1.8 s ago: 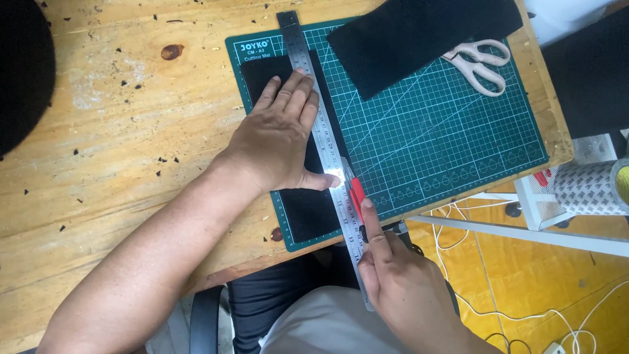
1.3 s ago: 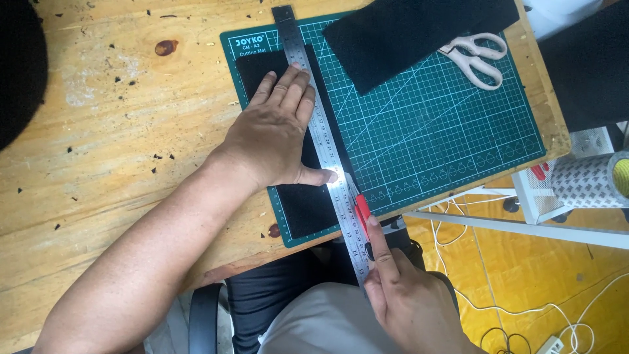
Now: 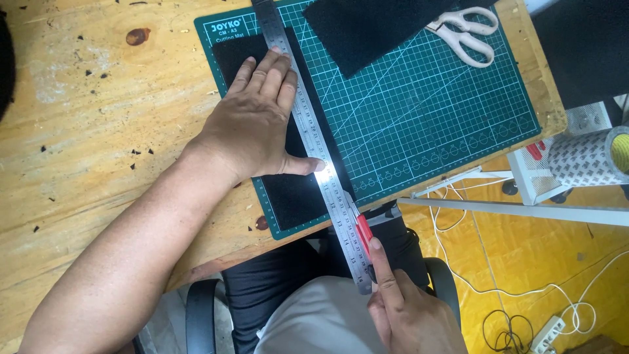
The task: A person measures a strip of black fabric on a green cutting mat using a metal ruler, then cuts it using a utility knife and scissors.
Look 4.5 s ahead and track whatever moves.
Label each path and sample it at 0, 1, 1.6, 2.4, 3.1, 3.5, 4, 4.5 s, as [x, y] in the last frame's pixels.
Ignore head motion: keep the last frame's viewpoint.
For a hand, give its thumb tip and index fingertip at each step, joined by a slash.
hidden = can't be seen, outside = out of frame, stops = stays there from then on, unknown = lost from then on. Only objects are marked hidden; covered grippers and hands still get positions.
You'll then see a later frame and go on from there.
red utility knife: [365, 234] [372, 246] [374, 249] [306, 59] [300, 57] [298, 56] [301, 70] [317, 99]
right hand: [376, 298]/[377, 244] [380, 312]/[383, 258] [384, 314]/[388, 258] [319, 111]/[320, 53] [313, 108]/[313, 51] [311, 110]/[309, 52] [316, 125]/[311, 67] [330, 155]/[328, 97]

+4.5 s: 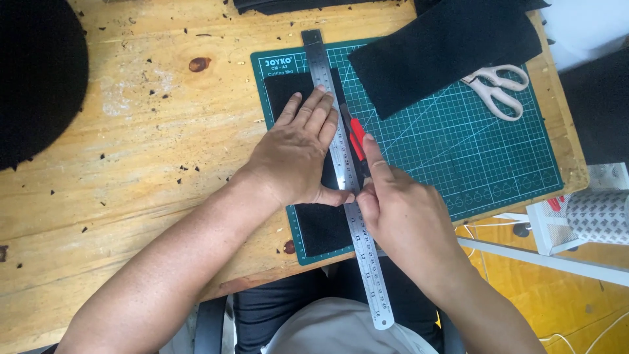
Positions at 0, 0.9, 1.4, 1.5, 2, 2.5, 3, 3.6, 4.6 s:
red utility knife: [358, 139] [344, 97] [346, 114] [348, 118] [352, 139] [356, 155] [359, 171] [363, 186] [370, 213]
right hand: [364, 192]/[369, 138] [350, 145]/[354, 94] [353, 165]/[354, 111] [356, 171]/[358, 116] [358, 192]/[360, 138] [364, 211]/[365, 156] [367, 227]/[368, 173] [370, 244]/[371, 189] [376, 273]/[380, 218]

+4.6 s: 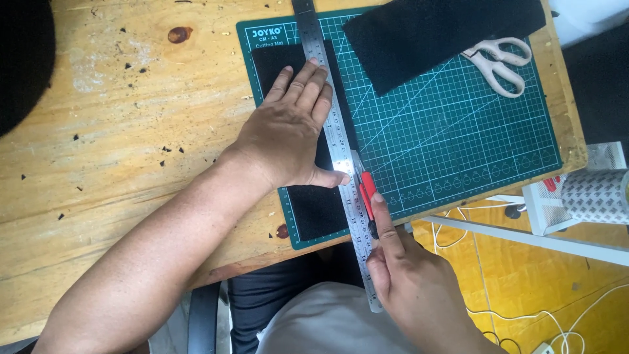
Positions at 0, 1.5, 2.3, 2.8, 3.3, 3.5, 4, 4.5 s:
red utility knife: [368, 194] [379, 240] [386, 262] [419, 266] [428, 186] [452, 141] [476, 118] [496, 120]
black fabric strip: [320, 149] [320, 149] [320, 150] [321, 150] [316, 148] [316, 146] [308, 139] [313, 142]
left hand: [345, 187]/[333, 83] [346, 184]/[333, 81] [348, 182]/[333, 78] [348, 182]/[334, 78] [341, 183]/[335, 78] [340, 176]/[338, 86] [308, 80]/[276, 33] [299, 88]/[273, 52]
right hand: [374, 255]/[379, 199] [387, 312]/[391, 248] [387, 329]/[395, 273] [423, 326]/[438, 265] [426, 231]/[444, 182] [453, 179]/[467, 131] [497, 116]/[495, 80] [330, 139]/[333, 89]

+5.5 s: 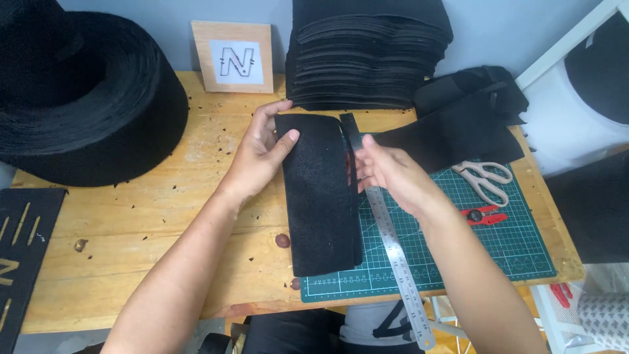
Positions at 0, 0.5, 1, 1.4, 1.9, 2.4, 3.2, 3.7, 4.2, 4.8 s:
pale pink scissors: [476, 176] [476, 176] [476, 176] [476, 176] [476, 176] [476, 176] [473, 175] [491, 185] [491, 217] [376, 246]
black fabric strip: [320, 195] [319, 189] [314, 192] [306, 173] [306, 158] [308, 163] [304, 156] [300, 153] stops
left hand: [294, 133]/[289, 101] [310, 144]/[311, 129] [306, 139]/[309, 131] [300, 128]/[297, 117] [308, 145]/[301, 125] [318, 147]/[311, 133] [302, 141]/[301, 126] [297, 137]/[297, 125] [297, 135]/[298, 125] [290, 130]/[291, 119]
right hand: [365, 136]/[339, 161] [351, 153]/[346, 142] [352, 151]/[348, 139] [340, 171]/[336, 170] [341, 171]/[334, 156] [337, 171]/[336, 164] [473, 187]/[478, 162] [495, 190]/[501, 182] [497, 239]/[473, 211] [391, 280]/[369, 254]

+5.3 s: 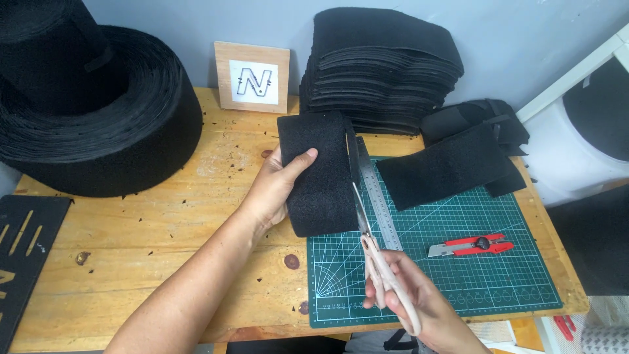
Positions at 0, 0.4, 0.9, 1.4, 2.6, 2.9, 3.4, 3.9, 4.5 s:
pale pink scissors: [374, 251] [374, 242] [375, 226] [374, 211] [373, 198] stops
black fabric strip: [318, 174] [322, 176] [334, 189] [329, 180] stops
left hand: [313, 153]/[313, 140] [317, 155]/[317, 143] [335, 177]/[338, 164] [330, 168]/[332, 155] [329, 170]/[331, 164] [329, 169]/[331, 163] [328, 167]/[329, 160] [330, 172]/[332, 169] [332, 172]/[335, 171]
right hand: [385, 295]/[371, 260] [378, 280]/[369, 252] [377, 265]/[367, 235] [380, 246]/[361, 216] [376, 234]/[355, 218] [371, 235]/[355, 214] stops

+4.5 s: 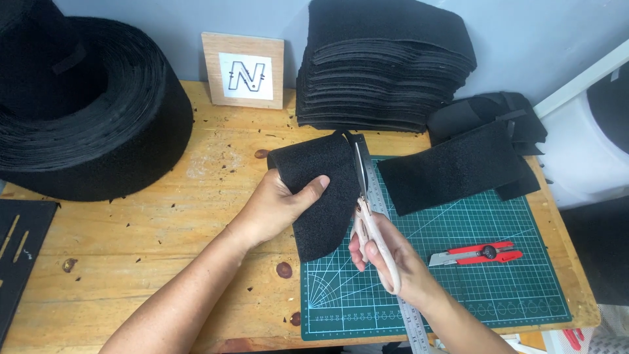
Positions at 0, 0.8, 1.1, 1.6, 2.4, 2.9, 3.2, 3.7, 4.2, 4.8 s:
pale pink scissors: [365, 210] [368, 212] [368, 211] [369, 211] [371, 217] [403, 191] [384, 202] [375, 207] stops
black fabric strip: [318, 193] [321, 194] [322, 195] [322, 198] [320, 192] [345, 218] [335, 211] [316, 215] [321, 236] [326, 241]
left hand: [324, 180]/[328, 178] [328, 185]/[332, 185] [328, 185]/[328, 188] [328, 186]/[330, 185] [321, 178]/[323, 174] [345, 230]/[354, 211] [327, 182]/[335, 163] [301, 167]/[312, 134] [316, 186]/[336, 156] [323, 190]/[341, 159]
right hand: [365, 249]/[350, 223] [369, 248]/[351, 225] [365, 247]/[350, 224] [369, 247]/[356, 218] [374, 252]/[357, 212] [379, 228]/[383, 208] [366, 242]/[372, 217] [374, 245]/[359, 212] [374, 251]/[361, 219] [379, 245]/[368, 232]

